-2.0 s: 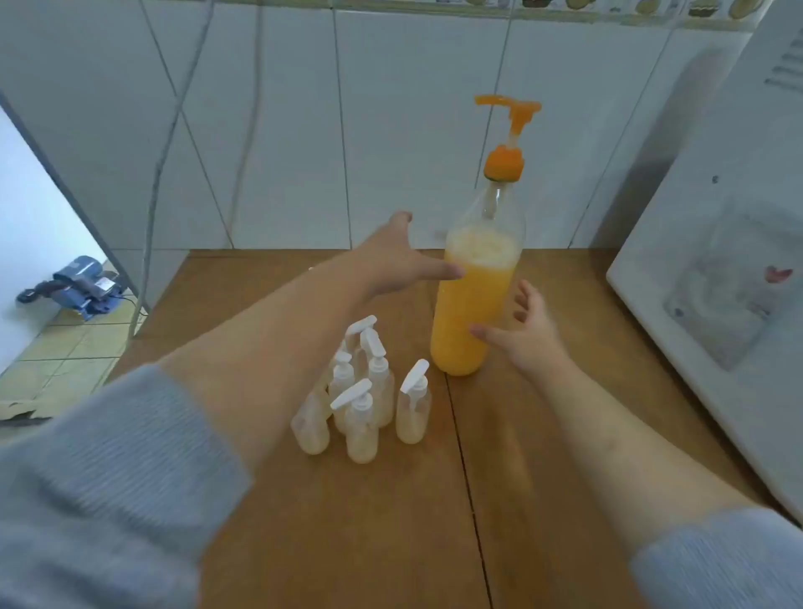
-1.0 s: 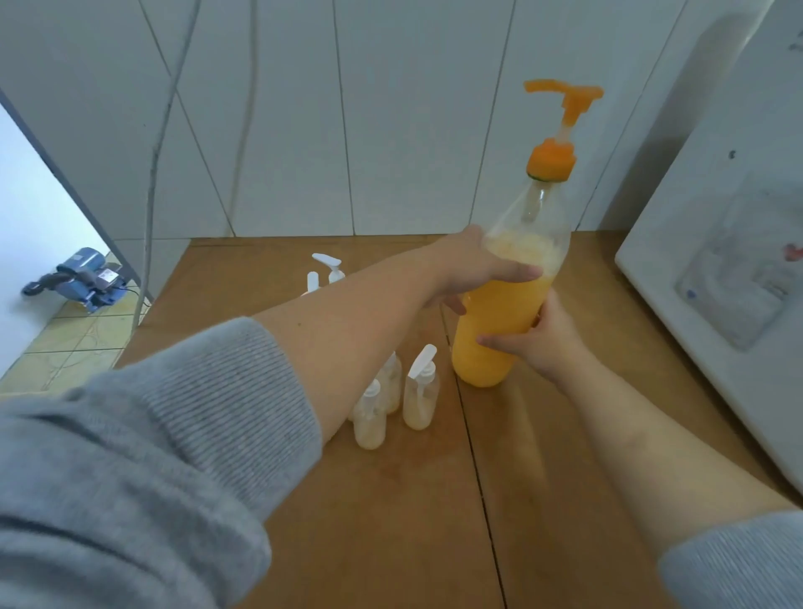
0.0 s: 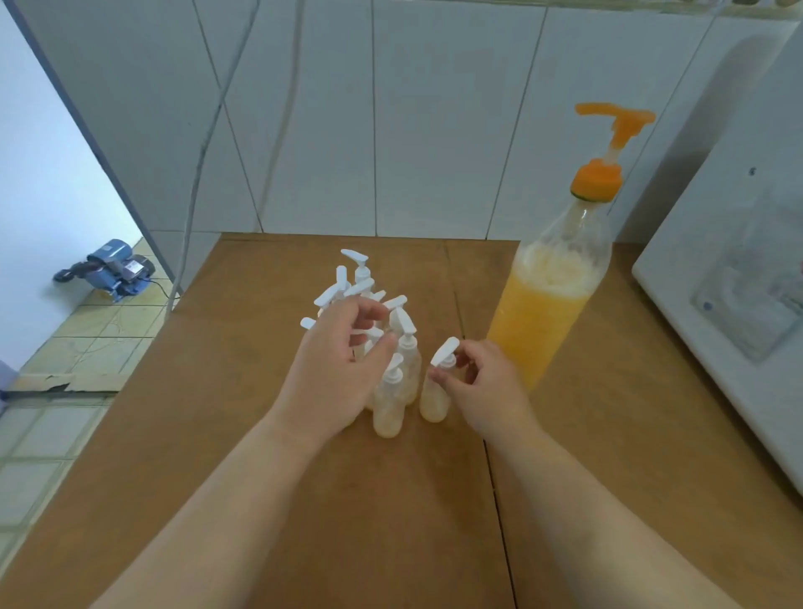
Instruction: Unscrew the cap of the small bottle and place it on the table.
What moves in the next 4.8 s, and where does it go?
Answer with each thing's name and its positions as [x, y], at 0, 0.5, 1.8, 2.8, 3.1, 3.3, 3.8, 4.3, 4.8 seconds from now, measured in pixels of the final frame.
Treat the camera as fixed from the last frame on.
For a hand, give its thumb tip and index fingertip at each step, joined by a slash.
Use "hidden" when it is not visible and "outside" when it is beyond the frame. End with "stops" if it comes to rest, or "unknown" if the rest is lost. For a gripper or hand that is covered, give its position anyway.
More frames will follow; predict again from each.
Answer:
small clear bottle: [437, 393] [455, 304] [468, 386] [466, 394] stops
small clear bottle: [389, 408] [389, 408] [389, 408] [391, 406] [395, 421] [395, 423] [408, 416] [412, 412] [431, 407]
white pump cap with tube: [445, 360] [487, 246] [589, 479] [553, 492] stops
white pump cap with tube: [393, 374] [393, 374] [393, 374] [397, 377] [409, 385] [409, 372] [435, 356] [436, 352] [479, 348]
left hand: [392, 332]/[393, 311] [478, 330]/[465, 317] [474, 399]/[448, 361] [405, 400]/[377, 388] [418, 427]/[402, 400] [422, 421]/[413, 401] [430, 418]/[419, 392] [436, 418]/[429, 385] [451, 422]/[434, 392]
right hand: [429, 367]/[441, 358] [452, 249]/[461, 255] [582, 481]/[570, 467] [396, 386]/[411, 357] [386, 385]/[397, 384] [398, 383]/[399, 328] [428, 361]/[473, 280] [421, 373]/[456, 296] [450, 358]/[465, 295]

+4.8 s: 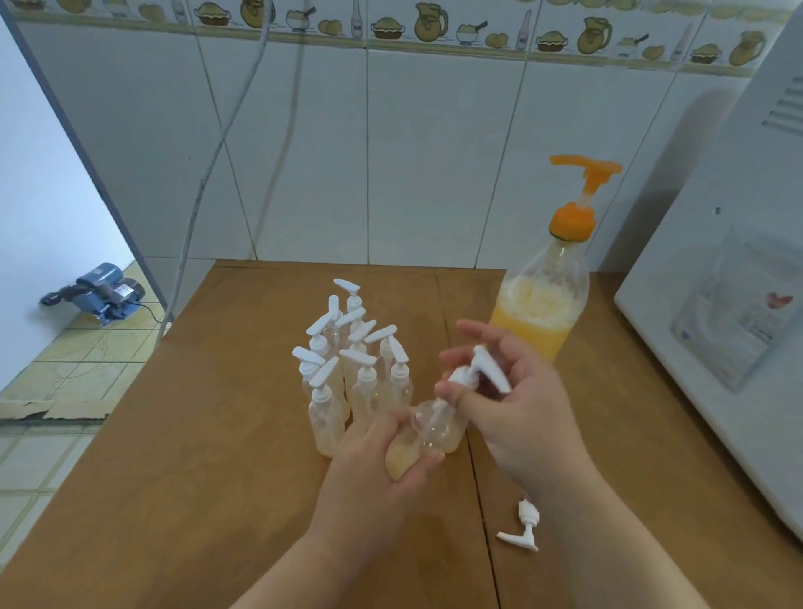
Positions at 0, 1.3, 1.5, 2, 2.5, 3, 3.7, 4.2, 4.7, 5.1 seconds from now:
small clear bottle: [326, 423] [326, 418] [323, 418] [362, 431] [365, 426] [385, 424] [370, 444] stops
small clear bottle: [310, 388] [310, 388] [310, 388] [310, 388] [310, 388] [310, 388] [310, 388] [336, 396] [308, 393] [373, 423]
white pump cap with tube: [464, 379] [506, 503] [509, 511] stops
white pump cap with tube: [321, 393] [322, 393] [317, 393] [390, 380] [389, 374] [414, 370] [568, 466] [487, 468] stops
white pump cap with tube: [309, 368] [309, 368] [309, 368] [309, 368] [309, 368] [309, 368] [309, 368] [332, 368] [294, 357] [431, 366]
left hand: [439, 452]/[422, 421] [346, 421]/[307, 399] [343, 413]/[326, 410] [389, 432]/[368, 382] [397, 433]/[389, 396] [417, 428]/[401, 386] [394, 451]/[371, 413] [343, 409]/[318, 382] [327, 385]/[300, 373] [403, 423]/[384, 362]
right hand: [437, 389]/[451, 328] [495, 509]/[500, 493] [503, 478]/[500, 462] [366, 376]/[391, 372] [390, 383]/[440, 307] [393, 390]/[411, 352] [558, 475]/[565, 456] [558, 518]/[512, 478] [477, 453]/[469, 427] [405, 365]/[412, 373]

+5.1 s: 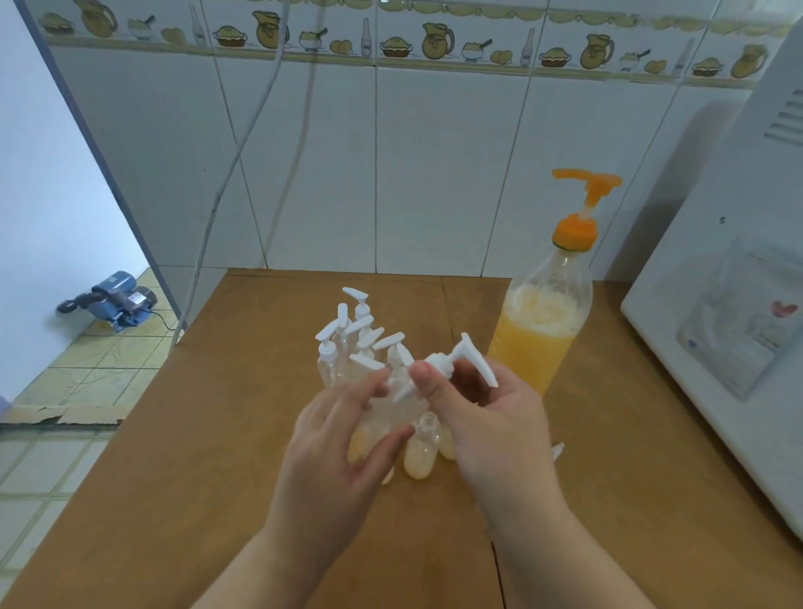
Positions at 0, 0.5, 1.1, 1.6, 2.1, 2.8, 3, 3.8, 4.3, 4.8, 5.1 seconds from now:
small clear bottle: [386, 417] [419, 437] [403, 435] [316, 430] [322, 441] stops
small clear bottle: [333, 372] [333, 372] [333, 372] [333, 372] [333, 372] [336, 376] [321, 383] [383, 367] [388, 416] [337, 487] [335, 481]
white pump cap with tube: [438, 367] [475, 388] [484, 381] [597, 431] [527, 478] [506, 472] stops
white pump cap with tube: [327, 349] [327, 349] [327, 349] [327, 349] [327, 349] [330, 353] [308, 356] [430, 330] [422, 364] [599, 383] [567, 468]
left hand: [411, 427]/[392, 368] [433, 450]/[431, 387] [421, 446]/[406, 386] [334, 429]/[310, 404] [320, 473]/[316, 414] [346, 375]/[328, 356] [327, 377]/[314, 363] [414, 384]/[412, 331] [415, 429]/[411, 368] [357, 490]/[337, 451] [354, 483]/[327, 445]
right hand: [413, 370]/[419, 378] [455, 396]/[479, 321] [489, 374]/[503, 315] [605, 417]/[622, 409] [525, 520]/[514, 511] [529, 517]/[512, 504] [522, 511]/[508, 495] [412, 326]/[417, 328] [435, 374]/[458, 301] [600, 386]/[625, 369] [554, 484]/[567, 482]

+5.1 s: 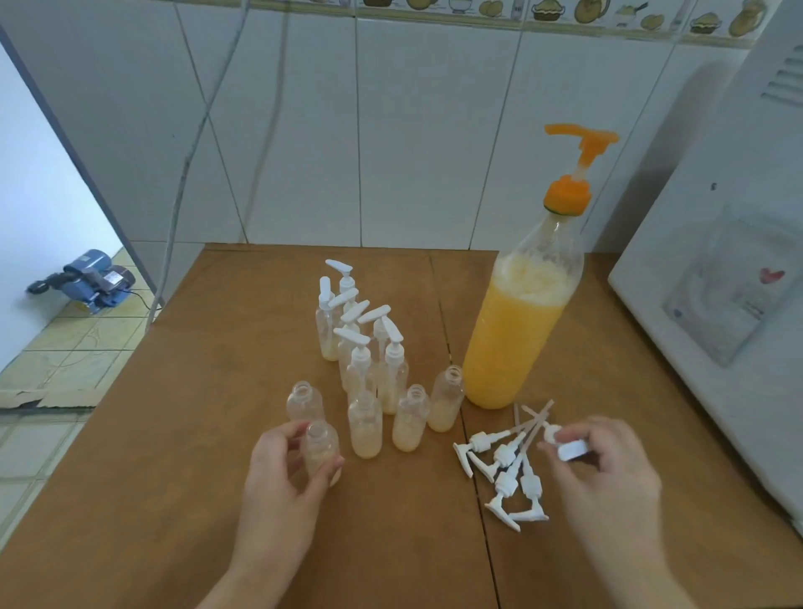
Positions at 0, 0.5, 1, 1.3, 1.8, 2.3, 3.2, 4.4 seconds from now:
small clear bottle: [327, 331] [327, 331] [330, 328] [283, 307] [370, 357] [392, 432] [413, 443] [395, 464]
white pump cap with tube: [555, 436] [496, 461] [496, 461] [496, 461] [496, 461] [496, 461] [496, 461] hidden
white pump cap with tube: [325, 299] [325, 299] [325, 300] [255, 277] [434, 307] [444, 333] [568, 324] [485, 462]
left hand: [341, 457]/[312, 420] [274, 346]/[260, 331] [338, 331]/[328, 315] [291, 303]/[268, 296] [420, 378]/[394, 333] [418, 400]/[425, 401] [437, 445]/[424, 394] [293, 288]/[277, 282]
right hand: [542, 452]/[555, 450] [496, 486]/[498, 465] [508, 495]/[503, 474] [490, 444]/[485, 422] [394, 283]/[416, 287] [425, 358]/[429, 275] [584, 323]/[590, 272] [474, 513]/[477, 502]

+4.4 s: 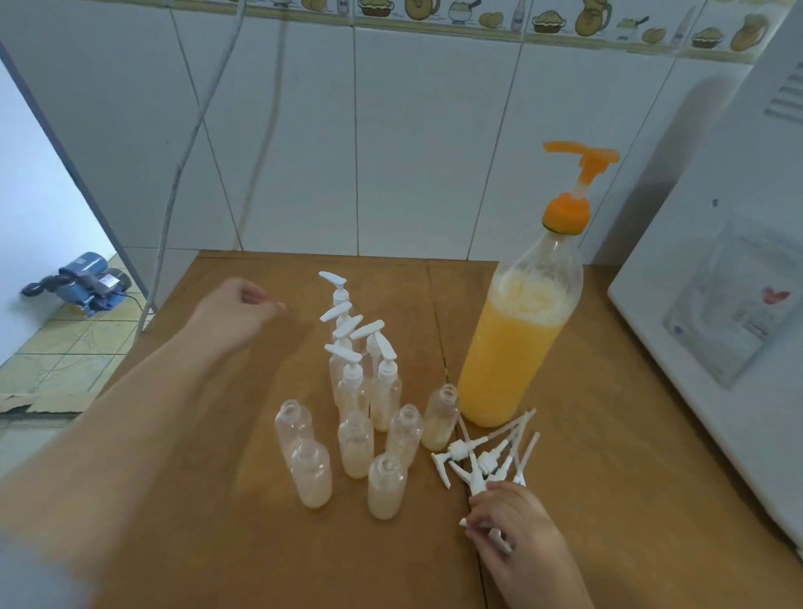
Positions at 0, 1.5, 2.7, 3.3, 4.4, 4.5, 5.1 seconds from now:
small clear bottle: [341, 313] [326, 378] [343, 407] [230, 373] [239, 425] stops
white pump cap with tube: [479, 486] [472, 509] stops
white pump cap with tube: [341, 295] [381, 319] [565, 282] [533, 484] hidden hidden hidden
white pump cap with tube: [353, 372] [353, 372] [353, 372] [353, 372] [352, 372] [352, 372] [338, 360]
left hand: [284, 302]/[267, 295] [345, 396]/[338, 339] [389, 409]/[367, 360] [261, 371]/[231, 350] [366, 367]/[344, 363] [368, 369]/[347, 374] [340, 357]/[336, 372]
right hand: [468, 539]/[470, 529] [355, 324]/[380, 315] [558, 284]/[585, 238] [523, 505]/[527, 492] [479, 503]/[480, 504] [483, 507]/[481, 504] [487, 484]/[479, 482]

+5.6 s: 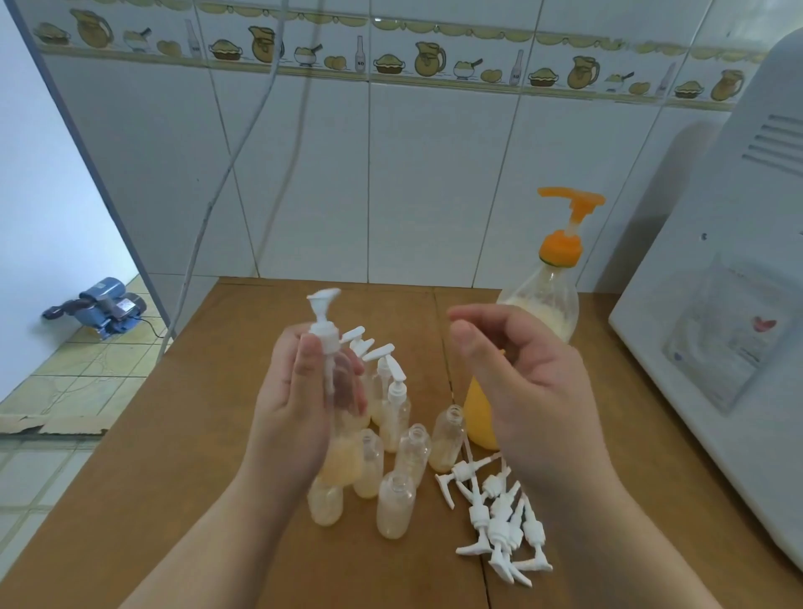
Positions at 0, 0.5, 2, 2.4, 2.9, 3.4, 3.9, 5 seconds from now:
small clear bottle: [336, 414] [396, 447] [325, 364] [346, 403] [339, 433] hidden hidden hidden
small clear bottle: [395, 421] [395, 421] [395, 421] [395, 421] [395, 421] [395, 421] [396, 419] [411, 410]
white pump cap with tube: [324, 337] [415, 368] [617, 407] [541, 497] [503, 511] [502, 509] [502, 509] hidden
left hand: [306, 326]/[351, 349] [405, 399]/[431, 414] [355, 361]/[337, 340] [365, 408]/[351, 374] [345, 431]/[353, 400] [395, 399]/[381, 387] [422, 403]/[379, 374] [407, 389]/[406, 437]
right hand: [461, 325]/[449, 314] [404, 345]/[403, 360] [595, 405]/[620, 388] [534, 507]/[537, 501] [479, 556]/[492, 527] [494, 545]/[491, 516] [500, 539]/[501, 516] [407, 350]/[413, 353]

